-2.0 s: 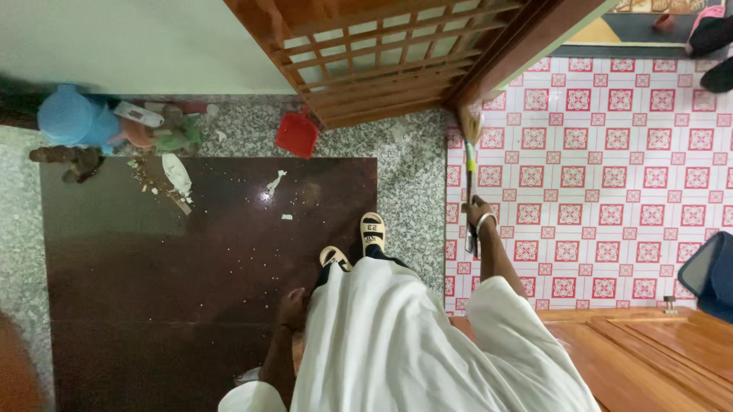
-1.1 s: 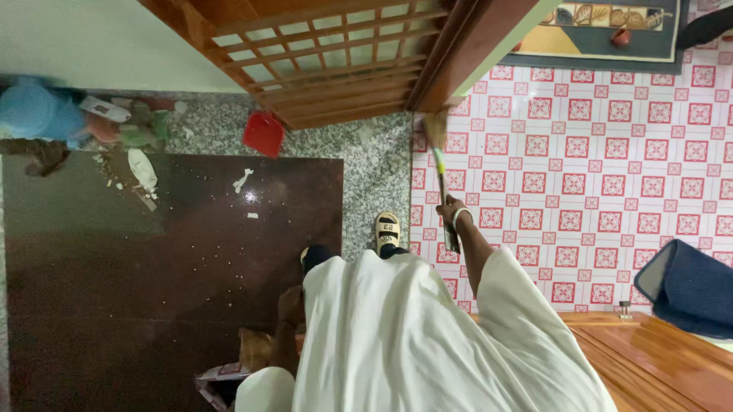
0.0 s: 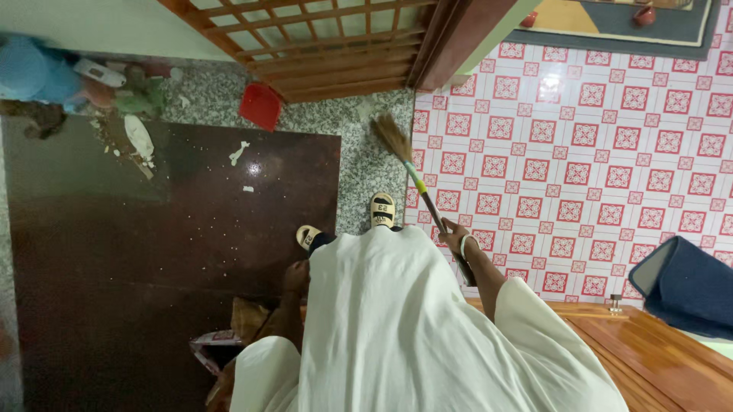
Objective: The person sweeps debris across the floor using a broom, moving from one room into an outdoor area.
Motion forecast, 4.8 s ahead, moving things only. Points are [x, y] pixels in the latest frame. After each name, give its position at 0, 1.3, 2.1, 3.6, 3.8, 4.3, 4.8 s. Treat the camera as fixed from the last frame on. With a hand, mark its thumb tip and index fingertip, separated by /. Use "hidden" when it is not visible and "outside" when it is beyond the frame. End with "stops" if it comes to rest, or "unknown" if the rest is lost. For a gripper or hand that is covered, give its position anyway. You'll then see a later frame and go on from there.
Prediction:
grass broom with metal handle: [420, 189] [316, 175] [269, 154] [281, 193] [255, 198] [294, 193] [232, 193]
twisted white paper scrap: [238, 152] [238, 152] [238, 152] [238, 152] [238, 152] [238, 152] [143, 170]
left hand: [310, 254]/[312, 266] [205, 275]/[214, 279] [218, 265]/[224, 266] [214, 259]/[221, 265] [208, 257]/[217, 258] [223, 273]/[228, 275] [201, 257]/[210, 258]
right hand: [437, 234]/[441, 214] [328, 219]/[334, 208] [276, 186]/[283, 178] [286, 221]/[292, 215] [275, 227]/[277, 218] [308, 222]/[307, 220] [272, 218]/[267, 215]

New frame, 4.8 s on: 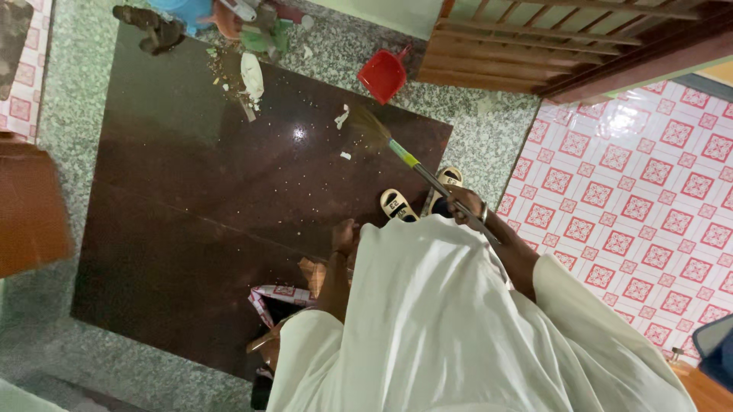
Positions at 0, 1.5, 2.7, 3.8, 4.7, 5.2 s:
grass broom with metal handle: [412, 161] [394, 139] [413, 95] [402, 130] [380, 153] [409, 262]
twisted white paper scrap: [341, 116] [338, 119] [347, 110] [327, 90] stops
left hand: [354, 215]/[359, 219] [355, 234]/[352, 235] [490, 252]/[493, 249] [479, 254]/[481, 248] [561, 241]/[558, 238] [538, 325]/[533, 316]
right hand: [449, 196]/[442, 192] [413, 154]/[415, 160] [470, 88]/[458, 85] [472, 103]/[458, 96] [452, 130]/[440, 129] [452, 222]/[438, 221]

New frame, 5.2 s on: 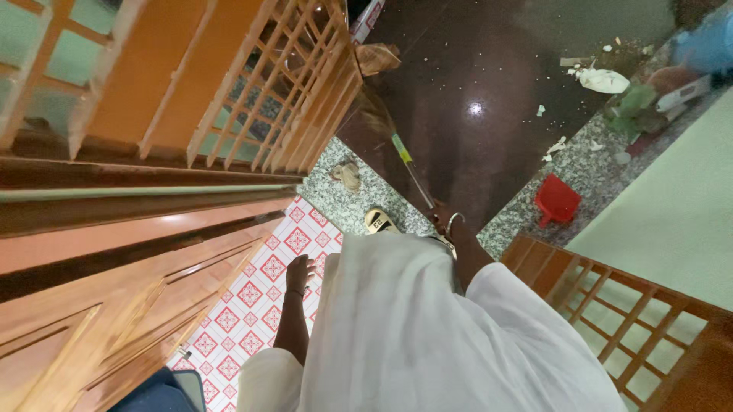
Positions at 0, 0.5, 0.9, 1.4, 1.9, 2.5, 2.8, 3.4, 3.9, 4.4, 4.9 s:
grass broom with metal handle: [404, 154] [486, 133] [415, 70] [480, 111] [408, 87] [464, 69] [412, 41] [458, 7] outside outside outside
crumpled beige rag: [346, 175] [346, 175] [346, 175] [346, 175] [346, 175] [332, 196] [328, 212] [329, 162] [318, 110] [355, 86] [375, 9]
left hand: [307, 251]/[312, 250] [312, 262]/[318, 266] [319, 215]/[324, 215] [346, 210]/[347, 214] [357, 168]/[341, 159] [336, 181]/[326, 176] [335, 194]/[323, 194] [345, 136]/[332, 142] [340, 85]/[328, 89] [366, 68]/[359, 67] outside
right hand: [431, 210]/[432, 198] [464, 185]/[460, 189] [424, 137]/[426, 131] [471, 180]/[457, 182] [443, 151]/[441, 144] [472, 151]/[466, 159] [433, 97]/[426, 99] [477, 77]/[471, 80] outside [535, 45]/[533, 55] outside

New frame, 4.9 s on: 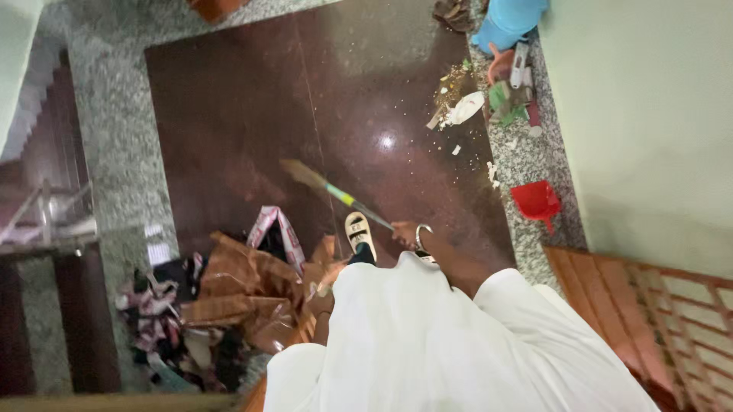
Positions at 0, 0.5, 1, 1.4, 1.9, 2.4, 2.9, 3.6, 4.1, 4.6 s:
grass broom with metal handle: [346, 199] [394, 188] [492, 282] [476, 280] [476, 271] [486, 205] [520, 201] [561, 207] [571, 200] [572, 201]
crumpled beige rag: [321, 288] [297, 221] [320, 228] [303, 256] [311, 235] [327, 159] [328, 166] [382, 169] [389, 173] [392, 180]
left hand: [334, 278]/[326, 280] [303, 214]/[297, 213] [331, 227]/[324, 225] [319, 260]/[307, 260] [326, 233]/[316, 235] [339, 154]/[330, 162] [351, 156]/[340, 161] [402, 163]/[395, 160] [407, 170]/[404, 168] [411, 181]/[404, 177]
right hand: [392, 229]/[389, 218] [411, 252]/[411, 243] [455, 336]/[465, 326] [455, 310]/[445, 315] [453, 306]/[441, 308] [450, 246]/[447, 243] [491, 232]/[496, 229] [532, 255]/[538, 248] [541, 240]/[545, 234] [536, 259]/[536, 253]

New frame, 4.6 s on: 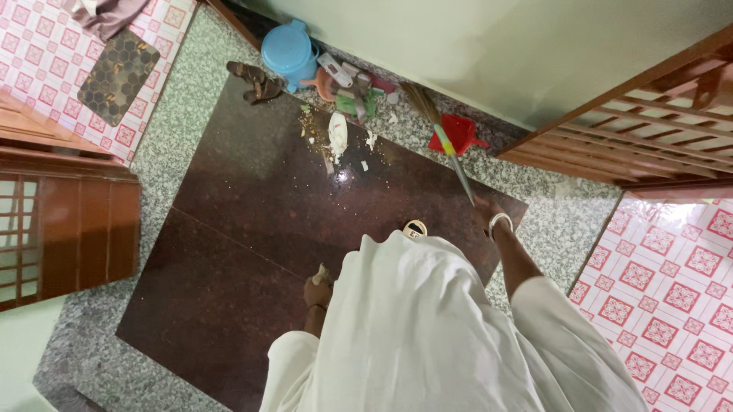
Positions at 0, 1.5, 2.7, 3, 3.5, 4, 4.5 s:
grass broom with metal handle: [449, 149] [434, 149] [436, 151] [428, 165] [425, 175] [385, 190] [355, 209]
crumpled beige rag: [323, 277] [324, 275] [325, 273] [325, 263] [322, 272] [300, 290] [255, 320]
left hand: [327, 275]/[322, 275] [331, 270]/[324, 272] [329, 274]/[327, 273] [328, 264]/[328, 262] [328, 271]/[323, 270] [302, 289]/[300, 288] [257, 311]/[258, 314]
right hand: [474, 214]/[470, 208] [458, 204]/[456, 192] [456, 205]/[457, 193] [444, 209]/[444, 200] [458, 233]/[459, 218] [408, 230]/[408, 235] [374, 268]/[376, 254]

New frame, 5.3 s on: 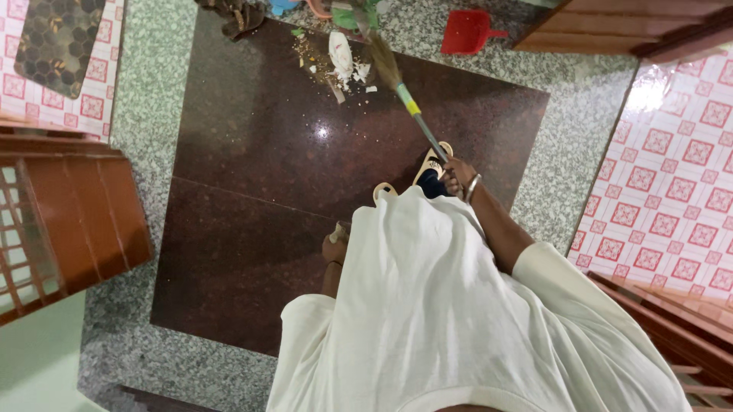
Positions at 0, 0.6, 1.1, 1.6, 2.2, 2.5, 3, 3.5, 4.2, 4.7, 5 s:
grass broom with metal handle: [412, 108] [486, 73] [484, 63] [438, 83] [464, 141] [421, 141] [442, 123] [395, 156] [548, 152] [549, 136] [657, 134]
crumpled beige rag: [339, 233] [327, 227] [346, 218] [348, 210] [346, 224] [334, 237] [346, 234] [340, 234] [373, 190] [445, 185] [481, 170]
left hand: [343, 228]/[339, 231] [331, 222]/[326, 221] [349, 216]/[346, 215] [350, 204]/[348, 205] [349, 223]/[345, 221] [337, 233]/[333, 232] [353, 232]/[348, 233] [342, 227]/[337, 228] [379, 187]/[371, 182] [459, 178]/[447, 192] [488, 163]/[474, 173]
right hand: [445, 164]/[444, 158] [487, 105]/[491, 116] [506, 122]/[505, 111] [470, 130]/[467, 124] [457, 181]/[458, 188] [411, 185]/[419, 190] [447, 185]/[449, 190] [406, 205]/[415, 207] [529, 206]/[533, 211] [573, 219]/[566, 203] [651, 190]/[646, 198]

